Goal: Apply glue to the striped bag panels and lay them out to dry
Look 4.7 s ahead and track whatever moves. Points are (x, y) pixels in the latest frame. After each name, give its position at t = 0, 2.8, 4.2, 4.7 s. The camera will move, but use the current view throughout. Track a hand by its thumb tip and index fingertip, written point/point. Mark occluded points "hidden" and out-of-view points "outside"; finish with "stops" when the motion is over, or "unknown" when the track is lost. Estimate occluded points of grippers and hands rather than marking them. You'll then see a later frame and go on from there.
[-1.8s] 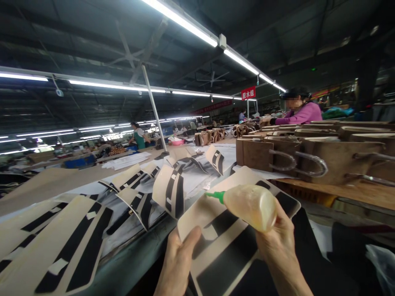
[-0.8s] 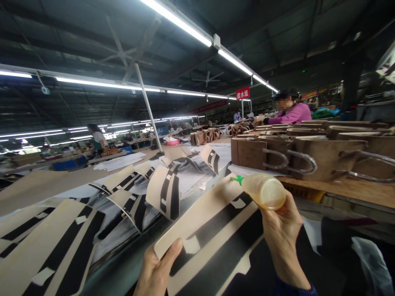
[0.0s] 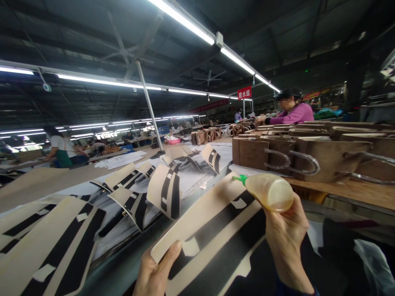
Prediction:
glue squeeze bottle with green nozzle: (268, 191) outside outside (320, 191)
beige bag panel with black stripes: (213, 234) (244, 185) (233, 180) (233, 180)
beige bag panel with black stripes: (54, 248) (54, 248) hidden (207, 249)
left hand: (176, 234)/(175, 228) (230, 175)/(224, 170) unknown
right hand: (254, 196)/(270, 191) outside outside (309, 192)/(318, 176)

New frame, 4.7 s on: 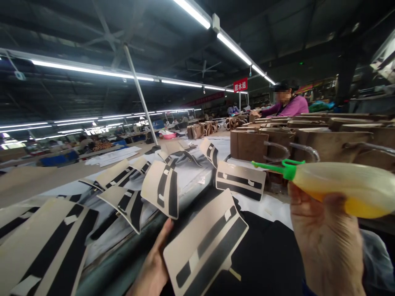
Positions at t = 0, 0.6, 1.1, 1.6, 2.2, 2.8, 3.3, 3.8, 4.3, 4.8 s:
glue squeeze bottle with green nozzle: (343, 186) (269, 186) (253, 216) (252, 225) (255, 204) (268, 189) (257, 200) (253, 199) (257, 193) (264, 187)
beige bag panel with black stripes: (207, 243) (216, 242) (245, 208) (237, 211) (228, 220) (225, 222) (222, 226) (218, 230) (211, 231) (208, 233)
left hand: (156, 246)/(175, 221) (196, 246)/(192, 243) (220, 216)/(216, 200) (220, 208)/(223, 196) (210, 209)/(207, 193) (205, 218)/(202, 209) (199, 217)/(194, 208) (190, 221)/(187, 219) (187, 228)/(186, 225) (177, 234)/(171, 230)
right hand: (333, 188)/(335, 168) (267, 194)/(265, 185) (246, 230)/(246, 199) (252, 241)/(241, 204) (246, 213)/(252, 195) (253, 196)/(266, 188) (246, 209)/(257, 196) (247, 201)/(256, 187) (251, 199)/(262, 187) (253, 195)/(266, 186)

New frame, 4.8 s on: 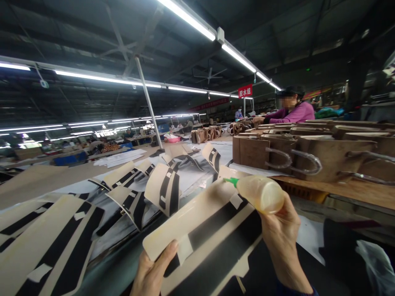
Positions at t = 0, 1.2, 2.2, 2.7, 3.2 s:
glue squeeze bottle with green nozzle: (259, 192) (284, 191) (259, 193) (271, 190) (329, 192)
beige bag panel with black stripes: (207, 237) (202, 239) hidden hidden (210, 221)
left hand: (175, 234)/(170, 231) (165, 241)/(162, 240) unknown
right hand: (248, 200)/(261, 191) (266, 193)/(282, 187) (250, 199)/(263, 190) (258, 194)/(275, 187) (308, 190)/(329, 187)

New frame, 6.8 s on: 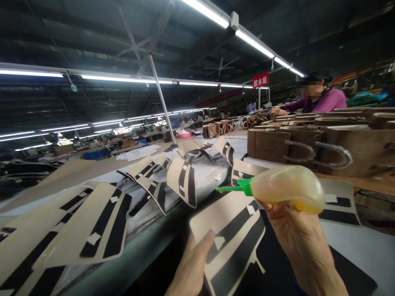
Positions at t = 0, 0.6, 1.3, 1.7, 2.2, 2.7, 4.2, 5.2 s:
glue squeeze bottle with green nozzle: (285, 187) (251, 219) (260, 195) (266, 194) (249, 213) (264, 193) (264, 202) (293, 188)
beige bag panel with black stripes: (228, 234) (234, 228) (226, 215) (222, 225) (228, 217) (228, 225) (218, 228) (218, 227)
left hand: (211, 227)/(208, 222) (231, 210)/(226, 191) (211, 208)/(207, 198) (203, 218)/(199, 212) (211, 206)/(208, 198) (206, 213)/(203, 207) (190, 224)/(185, 223) (185, 228)/(178, 221)
right hand: (278, 195)/(277, 184) (255, 227)/(247, 205) (248, 206)/(260, 191) (251, 202)/(264, 194) (240, 217)/(248, 206) (248, 203)/(260, 191) (254, 203)/(263, 193) (274, 193)/(291, 187)

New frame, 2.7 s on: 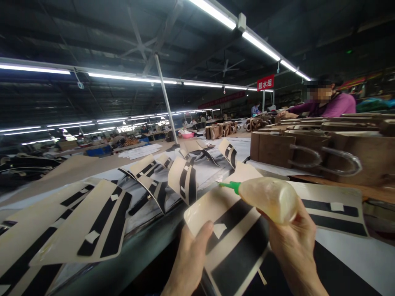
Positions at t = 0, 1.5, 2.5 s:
glue squeeze bottle with green nozzle: (268, 198) (268, 208) (300, 195)
beige bag panel with black stripes: (230, 230) (218, 233) (218, 231)
left hand: (207, 216)/(203, 210) (190, 227)/(185, 225) (185, 231)/(178, 222)
right hand: (252, 208)/(265, 196) (258, 208)/(268, 199) (279, 199)/(297, 193)

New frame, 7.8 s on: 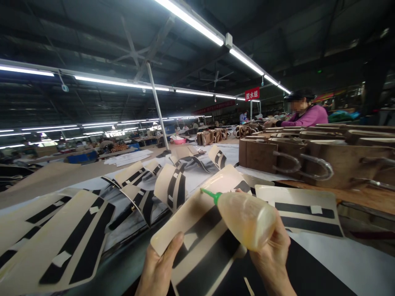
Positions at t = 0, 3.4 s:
glue squeeze bottle with green nozzle: (246, 217) (194, 179)
right hand: (236, 217)/(247, 204) (188, 175)/(192, 175)

